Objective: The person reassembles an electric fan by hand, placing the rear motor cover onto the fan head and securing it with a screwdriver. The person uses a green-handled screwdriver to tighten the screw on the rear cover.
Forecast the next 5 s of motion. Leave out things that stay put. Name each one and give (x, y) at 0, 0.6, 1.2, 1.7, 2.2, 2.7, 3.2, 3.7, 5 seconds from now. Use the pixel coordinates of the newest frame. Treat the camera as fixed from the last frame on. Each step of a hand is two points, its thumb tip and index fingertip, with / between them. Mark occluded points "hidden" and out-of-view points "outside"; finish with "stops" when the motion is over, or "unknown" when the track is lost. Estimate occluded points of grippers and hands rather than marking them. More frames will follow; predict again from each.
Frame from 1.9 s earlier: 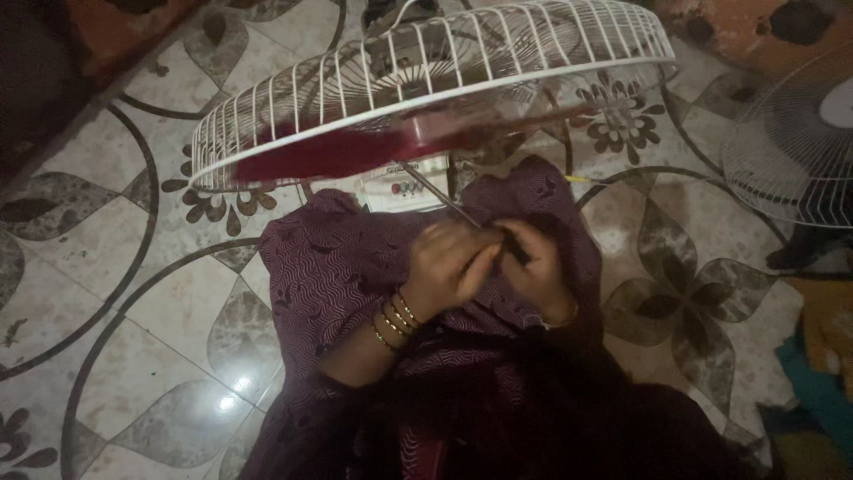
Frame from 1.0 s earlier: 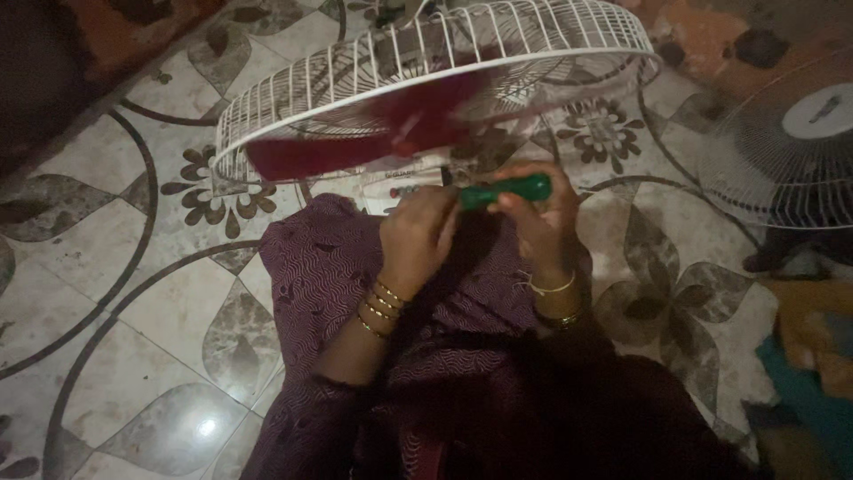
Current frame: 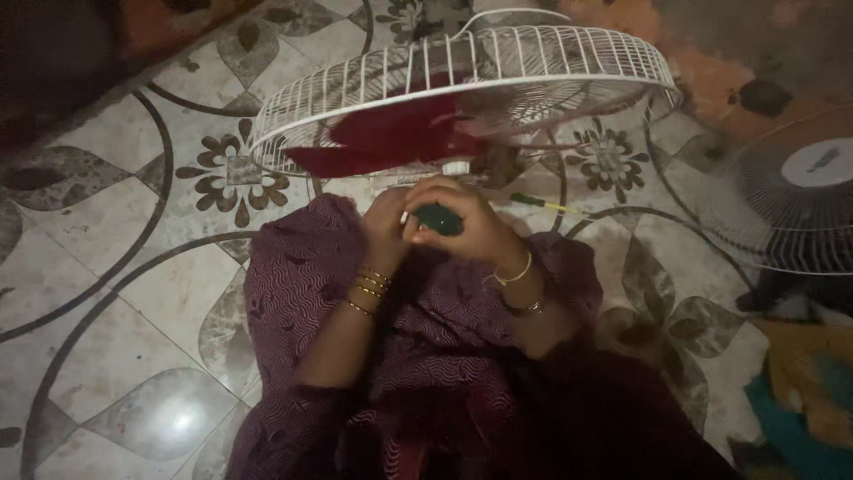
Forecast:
green-handled screwdriver: (435, 217) (420, 239) (444, 260) (450, 255) (496, 259) (626, 277) (546, 263) (535, 255) (530, 258)
red fan blade assembly: (450, 131) (436, 139) stops
left hand: (416, 213)/(412, 197) (430, 234)/(428, 228) (446, 252)/(451, 248) (439, 234)/(436, 234) (457, 245)/(451, 236) (446, 219)/(444, 217) (452, 228)/(447, 196) (451, 225)/(448, 193) (439, 219)/(432, 189)
right hand: (414, 246)/(411, 213) (445, 222)/(450, 187) (477, 247)/(470, 238) (435, 280)/(435, 231) (470, 274)/(473, 246) (582, 248)/(606, 229) (509, 256)/(518, 256) (521, 249)/(531, 235) (499, 254)/(503, 234)

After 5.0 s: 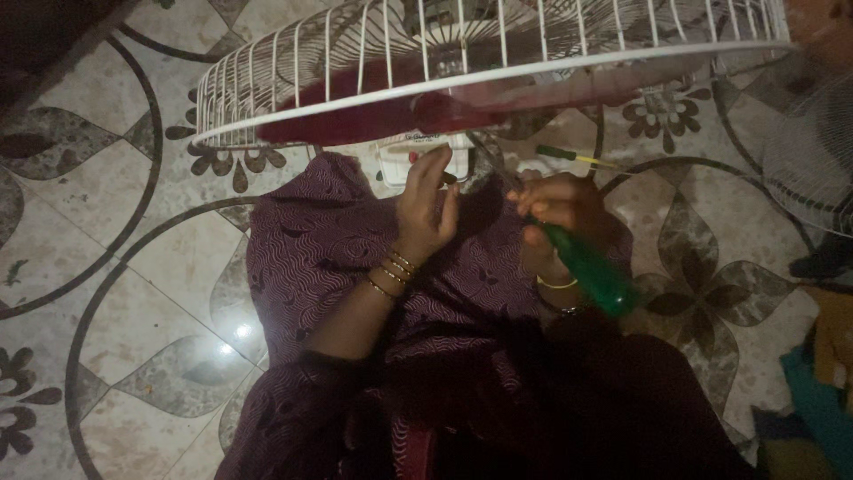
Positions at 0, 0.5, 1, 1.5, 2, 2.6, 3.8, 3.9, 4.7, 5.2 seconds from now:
green-handled screwdriver: (560, 240) (537, 239) (551, 231) (510, 213) (578, 248) (599, 250) (599, 233) (588, 232) (588, 258) (614, 275)
left hand: (453, 183)/(445, 150) (461, 188)/(457, 150) (460, 188)/(451, 148) (454, 185)/(437, 151) (458, 190)/(447, 153) (457, 194)/(444, 155) (455, 195)/(446, 171) (456, 195)/(442, 165) (455, 197)/(447, 167) (452, 209)/(433, 171)
right hand: (523, 235)/(529, 211) (504, 226)/(518, 214) (516, 224)/(523, 207) (477, 202)/(496, 183) (546, 242)/(547, 219) (584, 262)/(574, 224) (566, 229)/(564, 201) (572, 235)/(571, 203) (559, 259)/(573, 222) (572, 274)/(583, 242)

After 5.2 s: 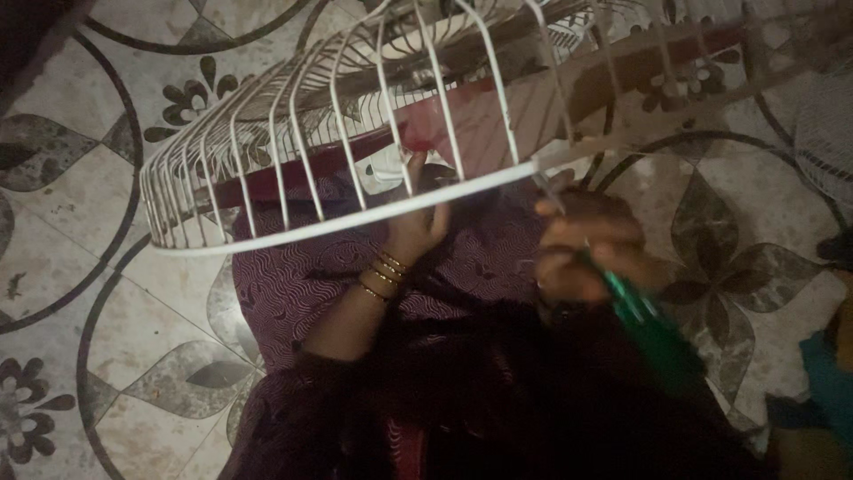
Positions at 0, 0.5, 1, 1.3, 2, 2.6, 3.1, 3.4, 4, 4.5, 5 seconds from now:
green-handled screwdriver: (616, 285) (599, 297) (586, 270) (576, 267) (593, 245) (574, 287) (511, 230) (479, 207) (536, 255) (525, 183) (615, 209)
left hand: (445, 192)/(423, 152) (447, 189)/(435, 167) (444, 192)/(436, 170) (442, 192)/(407, 150) (443, 193)/(439, 171) (443, 197)/(416, 156) (434, 185)/(414, 151) (444, 215)/(446, 202) (453, 205)/(454, 183) (440, 172)/(439, 159) (440, 169)/(453, 162)
right hand: (569, 281)/(580, 249) (566, 291)/(590, 262) (553, 260)/(571, 229) (545, 266)/(556, 226) (563, 221)/(565, 200) (563, 288)/(582, 298) (487, 194)/(498, 177) (473, 190)/(482, 177) (500, 270)/(491, 234) (561, 193)/(559, 159) (662, 243)/(714, 219)

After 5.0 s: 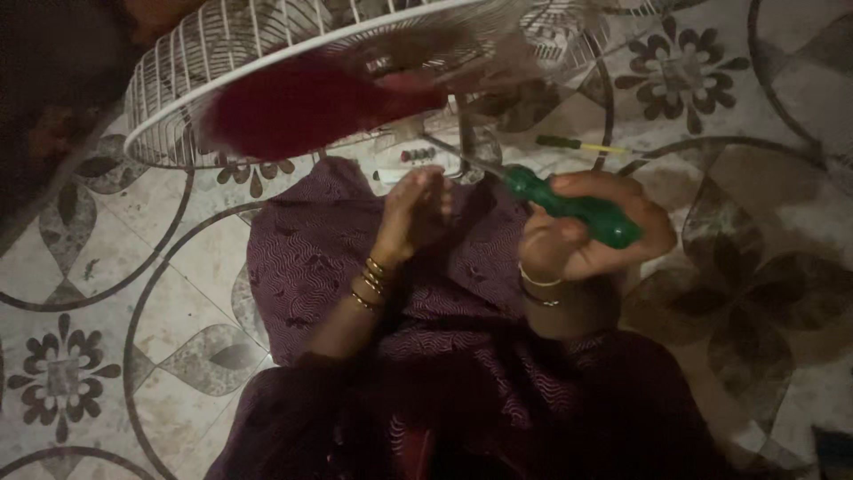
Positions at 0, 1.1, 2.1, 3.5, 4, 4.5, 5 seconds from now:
green-handled screwdriver: (536, 191) (505, 190) (459, 168) (427, 170) (427, 165) (443, 177) (443, 183)
left hand: (422, 182)/(438, 178) (394, 144)/(427, 142) (373, 144)/(428, 150) (437, 158)/(437, 146) (432, 160)/(419, 143) (436, 156)/(436, 139) (420, 128)/(376, 84)
right hand: (581, 222)/(627, 197) (539, 207)/(587, 200) (468, 179)/(501, 158) (429, 177)/(431, 127) (436, 142)/(424, 143) (412, 146)/(421, 137) (436, 125)/(426, 125)

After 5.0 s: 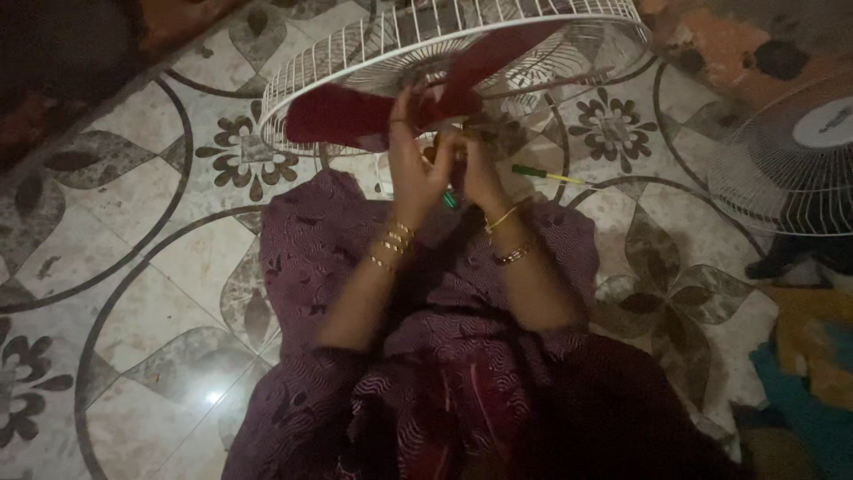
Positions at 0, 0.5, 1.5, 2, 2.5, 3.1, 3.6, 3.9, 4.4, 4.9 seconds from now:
red fan blade assembly: (440, 103) (453, 119) (455, 136) (447, 141) (455, 154) (451, 167) (442, 157) stops
left hand: (450, 134)/(419, 95) (508, 128)/(519, 81) (456, 150)/(457, 125) (476, 220)/(472, 200) (479, 189)/(477, 144) (446, 174)/(454, 157) (438, 164)/(442, 147) (441, 162)/(447, 147) (437, 173)/(438, 153) (433, 175)/(442, 158)
right hand: (448, 143)/(439, 142) (445, 126)/(424, 132) (446, 173)/(452, 167) (483, 163)/(491, 157) (477, 184)/(467, 206) (464, 188)/(442, 201) (452, 189)/(450, 189) (458, 181)/(449, 191) (465, 190)/(451, 195) (460, 195)/(448, 196)

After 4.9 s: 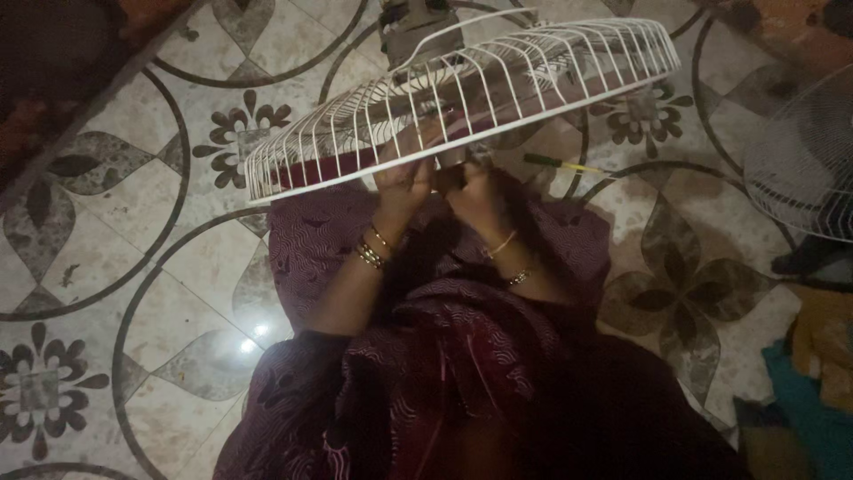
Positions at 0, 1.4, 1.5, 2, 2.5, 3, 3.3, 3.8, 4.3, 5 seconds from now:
red fan blade assembly: (435, 133) (437, 136) (437, 131) (434, 129) (436, 123) (438, 120) (434, 120) (438, 109) (421, 95) (396, 104)
left hand: (425, 148)/(433, 130) (430, 145)/(440, 126) (431, 147)/(437, 128) (428, 147)/(429, 132) (424, 145)/(427, 131) (428, 144)/(431, 125) (427, 140)/(434, 118) (429, 143)/(429, 126) (423, 160)/(394, 132) (439, 278)/(439, 266)
right hand: (456, 168)/(443, 168) (516, 207)/(521, 206) (536, 169)/(542, 171) (551, 139)/(542, 132) (476, 141)/(445, 158) (443, 173)/(437, 157) (468, 148)/(439, 161) (447, 157)/(449, 129) (448, 191)/(450, 181) (446, 258)/(452, 247)

